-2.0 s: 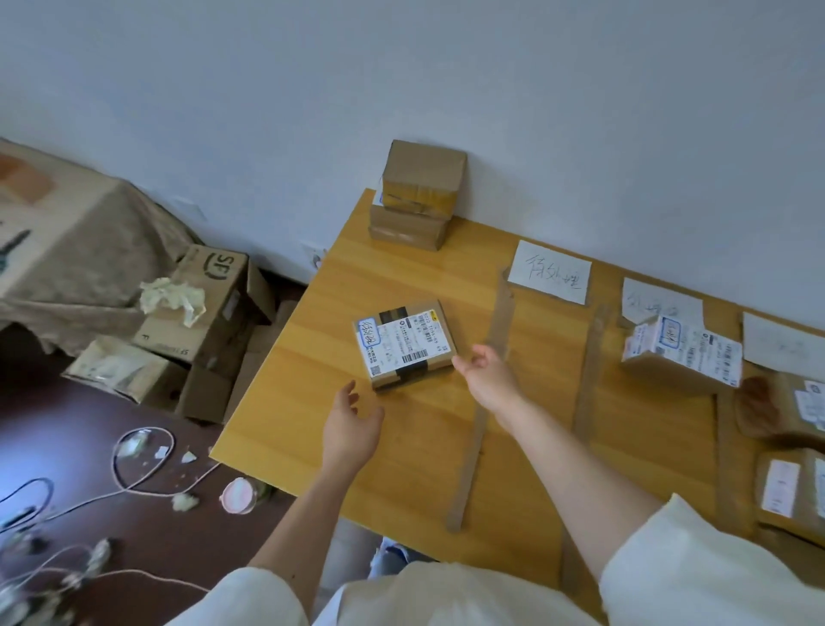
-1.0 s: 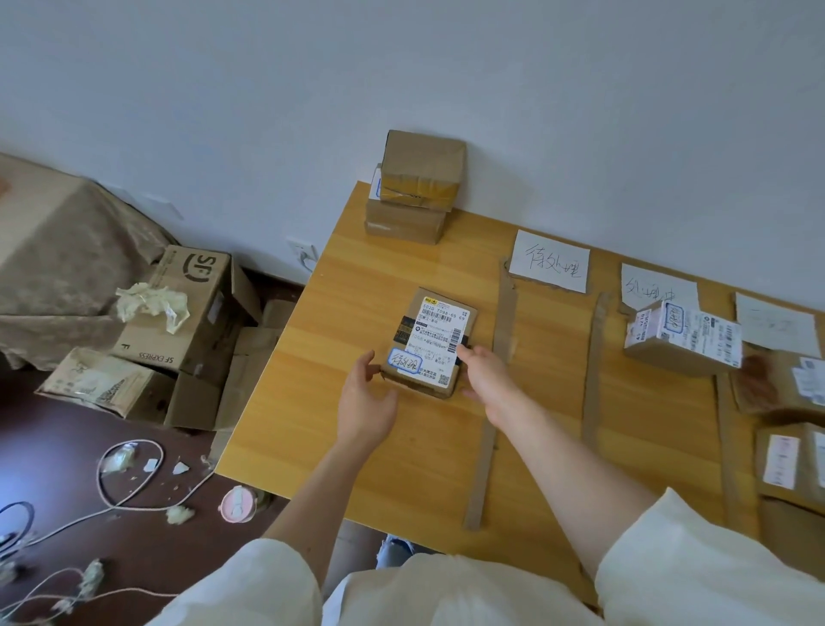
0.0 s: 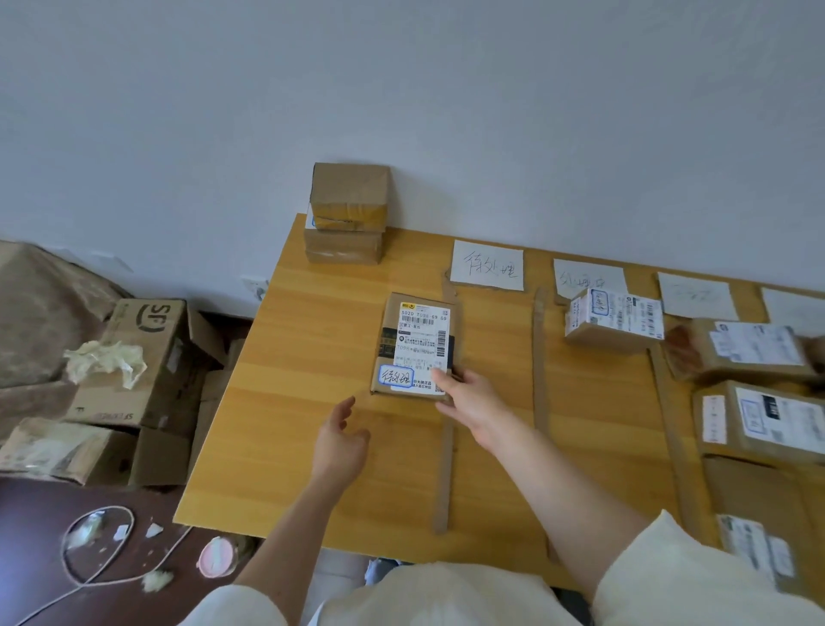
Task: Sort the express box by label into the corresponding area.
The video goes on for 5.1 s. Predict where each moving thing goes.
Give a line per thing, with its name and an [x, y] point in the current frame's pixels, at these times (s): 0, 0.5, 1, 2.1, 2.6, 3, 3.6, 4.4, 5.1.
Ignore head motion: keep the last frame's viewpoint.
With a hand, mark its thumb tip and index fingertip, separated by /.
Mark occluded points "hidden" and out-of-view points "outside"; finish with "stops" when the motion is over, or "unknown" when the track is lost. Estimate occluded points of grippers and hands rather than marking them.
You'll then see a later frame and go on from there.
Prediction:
flat cardboard box with black tape: [415, 346] [504, 322] [506, 322] stops
cardboard box with yellow tape: [351, 196] [351, 196] [351, 196] [348, 192] [351, 203] [378, 241] [436, 315] [488, 339] [572, 364]
left hand: [360, 431]/[352, 397] [398, 417]/[390, 391] [397, 410]/[389, 387] [324, 244]/[306, 224] [307, 220]/[319, 213] [343, 246]/[351, 255] [361, 329]/[377, 334] [465, 369]/[452, 355] [479, 373]/[471, 365]
right hand: [432, 375]/[434, 368] [524, 337]/[522, 336] [529, 333]/[528, 334] [372, 185]/[385, 209] [374, 211]/[380, 204] [396, 269]/[416, 221] [438, 370]/[477, 294] [497, 352]/[506, 337] [586, 365]/[571, 357]

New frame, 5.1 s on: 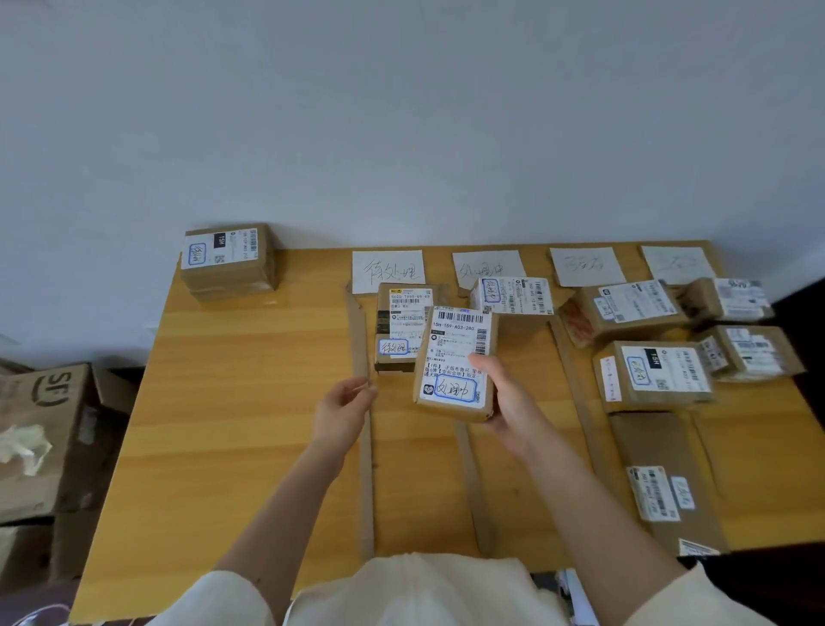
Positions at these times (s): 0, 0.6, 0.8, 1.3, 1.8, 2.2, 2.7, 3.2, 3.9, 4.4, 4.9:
cardboard box with yellow tape: [456, 361] [527, 381] [523, 379] [528, 374] stops
cardboard box with 15H label: [228, 258] [228, 258] [228, 258] [228, 258] [228, 258] [228, 258] [226, 257] [243, 275] [246, 292] [252, 301] [342, 373]
left hand: [374, 388]/[368, 380] [432, 444]/[422, 420] [431, 451]/[419, 426] [428, 445]/[417, 424] [348, 392]/[348, 387] [230, 334]/[215, 328] [184, 293]/[170, 274] [217, 335]/[199, 308] [233, 363]/[216, 329] [256, 402]/[237, 367] [301, 444]/[282, 408]
right hand: [467, 361]/[458, 353] [536, 374]/[534, 380] [531, 372]/[529, 379] [550, 351]/[559, 353] [384, 315]/[385, 322] [272, 273]/[285, 262] [253, 260]/[275, 260] [253, 264]/[281, 260] [251, 283]/[271, 299] [259, 303]/[287, 308] [359, 380]/[371, 378]

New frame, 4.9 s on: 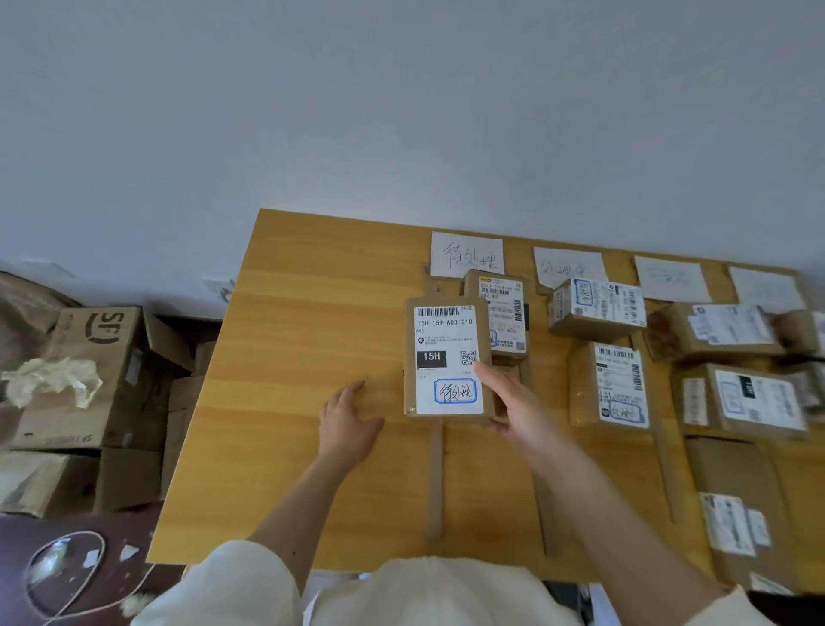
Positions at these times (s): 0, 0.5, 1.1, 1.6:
cardboard box with 15H label: [447, 359] [498, 426] stops
left hand: [379, 421]/[359, 382] [416, 451]/[393, 411] [428, 469]/[402, 428] [429, 472]/[403, 431]
right hand: [472, 369]/[468, 367] [526, 437]/[517, 438] [518, 435]/[514, 439] [525, 432]/[516, 429]

